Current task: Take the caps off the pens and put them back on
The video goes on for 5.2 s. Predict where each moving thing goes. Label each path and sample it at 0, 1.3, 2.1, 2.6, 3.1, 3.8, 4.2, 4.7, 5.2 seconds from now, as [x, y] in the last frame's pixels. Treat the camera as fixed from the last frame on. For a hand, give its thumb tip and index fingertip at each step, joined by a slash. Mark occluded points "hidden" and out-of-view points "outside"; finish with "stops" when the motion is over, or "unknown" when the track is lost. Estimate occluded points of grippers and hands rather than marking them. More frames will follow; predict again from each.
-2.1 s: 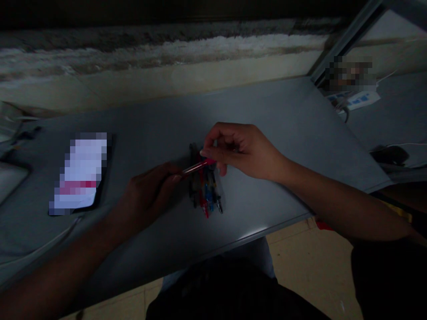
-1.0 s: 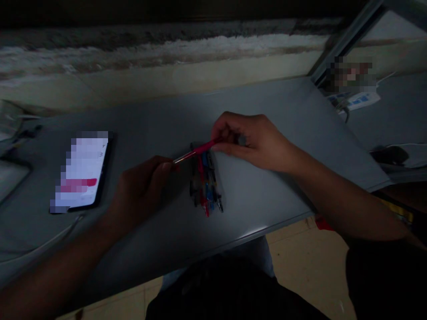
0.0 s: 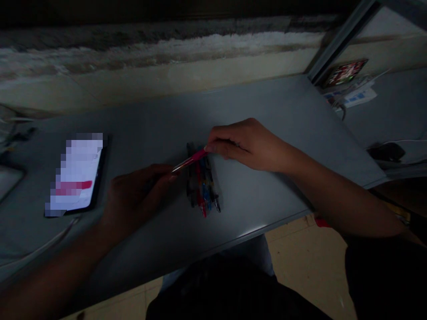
pink pen with clear barrel: [182, 165] [192, 177] [192, 178] [192, 178] [192, 174] [197, 177] [201, 176] [208, 167] [226, 164]
left hand: [170, 175]/[176, 171] [198, 218]/[205, 213] [201, 227]/[202, 212] [201, 225]/[201, 213] [193, 217]/[208, 212] [201, 216]/[213, 212] [203, 217]/[216, 209] [200, 217]/[216, 197] [199, 196]/[202, 175]
right hand: [199, 148]/[216, 158] [180, 195]/[197, 184] [181, 189]/[199, 187] [180, 191]/[201, 189] [177, 189]/[202, 186] [184, 198]/[202, 191] [185, 192]/[204, 188] [191, 181]/[211, 175] [223, 161]/[233, 167]

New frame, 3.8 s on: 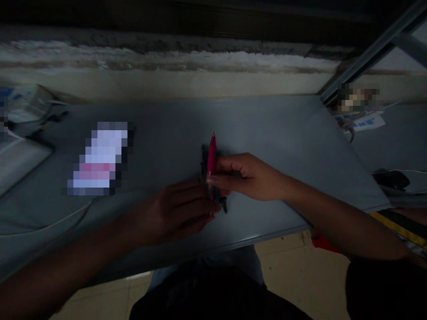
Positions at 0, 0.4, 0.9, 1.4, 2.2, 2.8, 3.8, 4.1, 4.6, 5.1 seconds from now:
pink pen with clear barrel: [210, 177] [202, 181] [217, 173] [234, 169] [236, 173] [234, 176] [235, 174] [234, 173] [236, 161] [235, 167]
gray and black pen with clear barrel: [222, 194] [222, 194] [222, 194] [222, 194] [222, 194] [222, 194] [222, 194] [222, 194] [222, 194] [223, 181]
left hand: [209, 214]/[221, 212] [212, 216]/[225, 210] [209, 214]/[227, 198] [208, 195]/[214, 176] [213, 212]/[226, 191] [214, 211]/[224, 192] [213, 209]/[224, 191] [213, 211]/[224, 191] [211, 209]/[222, 192] [209, 214]/[221, 193]
right hand: [201, 194]/[214, 190] [202, 189]/[216, 187] [208, 180]/[223, 177] [233, 166]/[242, 172] [234, 173]/[233, 161] [242, 198]/[228, 175] [245, 199]/[237, 187] [249, 203]/[239, 187] [239, 189]/[241, 185] [218, 193]/[235, 186]

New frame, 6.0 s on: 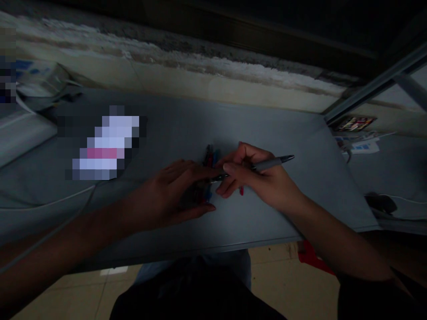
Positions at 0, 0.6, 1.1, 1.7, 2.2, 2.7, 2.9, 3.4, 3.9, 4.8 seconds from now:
gray and black pen with clear barrel: [249, 169] [234, 171] [227, 176] [219, 161] [219, 159] [222, 156] [223, 154] [220, 160] [220, 160] [214, 153]
left hand: [211, 206]/[221, 177] [210, 202]/[214, 181] [201, 187]/[207, 181] [195, 165]/[198, 169] [196, 164]/[199, 166] [198, 164]/[199, 168] [197, 164]/[198, 170] [197, 168]/[200, 170] [195, 164]/[197, 167] [187, 157]/[187, 160]
right hand: [215, 171]/[233, 171] [229, 144]/[244, 185] [230, 152]/[250, 189] [224, 168]/[237, 167] [227, 156]/[233, 159] [232, 156]/[243, 150] [240, 146]/[251, 138] [224, 158]/[237, 160] [234, 145]/[245, 167] [230, 156]/[241, 160]

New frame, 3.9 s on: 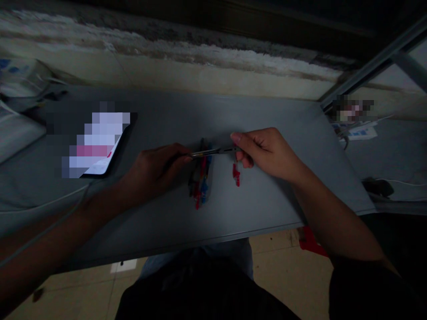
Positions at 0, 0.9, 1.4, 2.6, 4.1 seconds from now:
gray and black pen with clear barrel: [213, 152] [207, 145] [211, 153] [220, 170] [217, 168]
left hand: [189, 158]/[192, 161] [181, 151]/[182, 154] [192, 171]/[198, 160] [207, 207]/[217, 207] [199, 202]/[211, 207]
right hand: [227, 135]/[240, 158] [223, 147]/[235, 151] [225, 128]/[241, 153] [213, 144]/[233, 158] [209, 144]/[231, 156]

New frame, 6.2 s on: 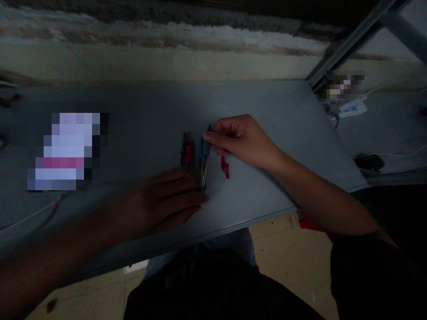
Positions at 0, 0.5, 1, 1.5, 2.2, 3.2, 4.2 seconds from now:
gray and black pen with clear barrel: [204, 163] [219, 161] hidden hidden hidden [229, 160] [229, 160]
blue pen with clear barrel: [201, 162] [201, 162] [209, 166] [208, 163] [207, 162] [197, 159] [194, 164]
left hand: [195, 204]/[210, 203] [196, 187]/[202, 172] [194, 186]/[200, 176] [195, 187]/[200, 176] [193, 185]/[199, 173] [180, 175]/[188, 165] unknown
right hand: [192, 136]/[218, 148] [206, 143]/[212, 144] [202, 166]/[199, 162] [201, 164]/[198, 157] [205, 163]/[193, 159] [183, 130]/[227, 161] [181, 131]/[230, 163]

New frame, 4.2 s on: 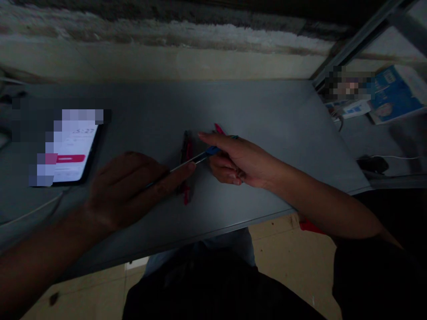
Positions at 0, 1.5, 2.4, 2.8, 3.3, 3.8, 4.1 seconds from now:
blue pen with clear barrel: [193, 162] [189, 146] [194, 141] [187, 152] [182, 149] stops
right hand: [182, 130]/[231, 163] [200, 143]/[203, 134] [201, 138]/[205, 135] [189, 152]/[200, 145] [199, 150]/[200, 138] [197, 144]/[213, 154] [194, 153]/[209, 146]

